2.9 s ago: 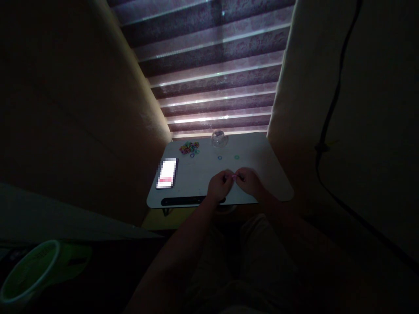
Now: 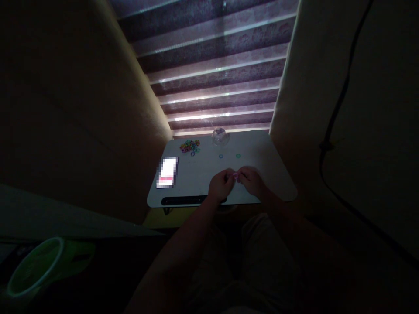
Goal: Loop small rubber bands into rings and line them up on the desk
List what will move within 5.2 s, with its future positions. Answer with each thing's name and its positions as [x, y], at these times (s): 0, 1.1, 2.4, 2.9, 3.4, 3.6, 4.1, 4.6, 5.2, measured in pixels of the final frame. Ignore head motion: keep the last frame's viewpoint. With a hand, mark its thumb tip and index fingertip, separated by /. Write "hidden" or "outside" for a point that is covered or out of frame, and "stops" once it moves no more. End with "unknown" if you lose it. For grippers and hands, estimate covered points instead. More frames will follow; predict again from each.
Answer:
pink rubber band: [236, 176] [237, 176] [254, 155] hidden hidden hidden hidden hidden hidden
right hand: [237, 174]/[239, 181] [236, 174]/[239, 180] [259, 153]/[259, 154] [248, 167]/[250, 154] [246, 167]/[251, 154] stops

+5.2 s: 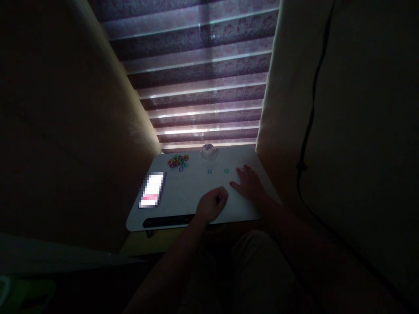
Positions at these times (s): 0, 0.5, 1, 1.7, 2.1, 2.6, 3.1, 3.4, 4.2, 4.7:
purple rubber band: [181, 169] [181, 169] [181, 169] [181, 169] [190, 174] [202, 182] [216, 190] stops
left hand: [225, 198]/[225, 199] [225, 198]/[225, 200] [225, 198]/[225, 200] [201, 183]/[195, 173] [189, 177]/[183, 170] [192, 187]/[194, 186] [216, 190]/[212, 190] [216, 191]/[212, 191] [216, 195]/[219, 192] [217, 193]/[215, 195]
right hand: [231, 183]/[238, 169] [235, 180]/[238, 170] [233, 182]/[238, 169] [236, 187]/[241, 192] [236, 186]/[240, 192] [234, 188]/[239, 193] [219, 193]/[216, 190] [218, 193]/[219, 195] [220, 191]/[221, 196] [219, 194]/[222, 198]

